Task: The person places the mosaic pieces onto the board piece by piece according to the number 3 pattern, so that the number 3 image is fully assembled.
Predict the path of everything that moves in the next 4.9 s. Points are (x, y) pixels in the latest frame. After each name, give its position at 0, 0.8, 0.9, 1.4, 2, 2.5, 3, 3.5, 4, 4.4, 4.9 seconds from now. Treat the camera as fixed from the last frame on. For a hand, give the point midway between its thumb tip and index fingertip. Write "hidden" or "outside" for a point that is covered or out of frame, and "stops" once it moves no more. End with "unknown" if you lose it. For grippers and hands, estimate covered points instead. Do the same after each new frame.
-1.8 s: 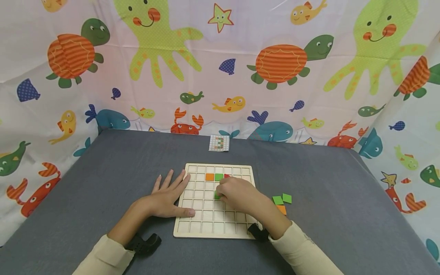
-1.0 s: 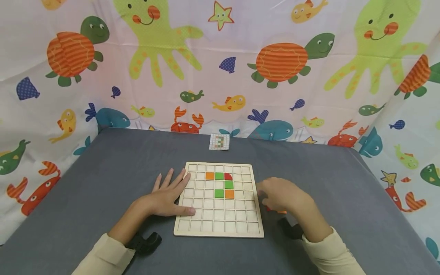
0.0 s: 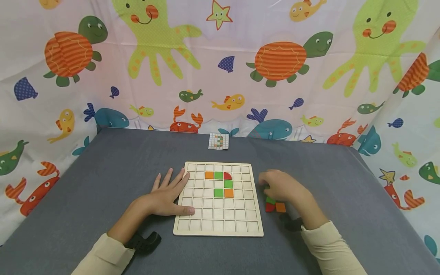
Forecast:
green square tile: hidden (262, 189) (260, 189) (248, 201) (238, 203) (233, 204) (232, 204) stops
right hand: (266, 189) (261, 190) (259, 192) (248, 202) (238, 205) (233, 206) (231, 207) (230, 208) (247, 197) (273, 202) (270, 214)

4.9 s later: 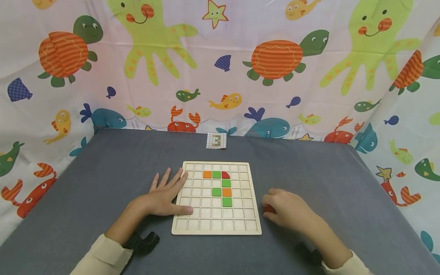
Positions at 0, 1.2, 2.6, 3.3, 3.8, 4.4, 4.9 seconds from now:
red quarter-circle tile: (268, 209) (264, 210) (240, 212) (233, 212) (229, 212) stops
right hand: (268, 212) (264, 212) (239, 216) (231, 216) (227, 216) (226, 214) (228, 222)

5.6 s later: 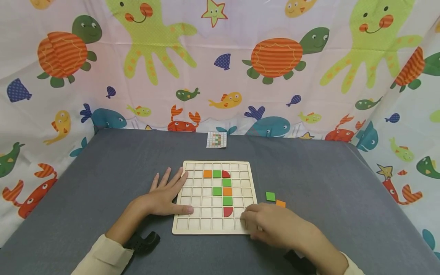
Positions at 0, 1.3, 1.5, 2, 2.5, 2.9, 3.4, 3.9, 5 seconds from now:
green square tile: (270, 196) (266, 198) (263, 198) (251, 203) (235, 206) (223, 209) (218, 213) stops
right hand: (250, 227) (268, 196) (265, 196) (253, 203) (238, 206) (227, 211) (221, 212) (225, 214) (280, 210)

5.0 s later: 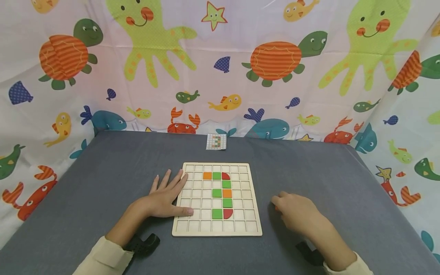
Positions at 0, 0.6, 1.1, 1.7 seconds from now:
orange square tile: hidden (277, 208) (268, 209) hidden
right hand: (280, 212) (279, 208) (271, 209) unknown

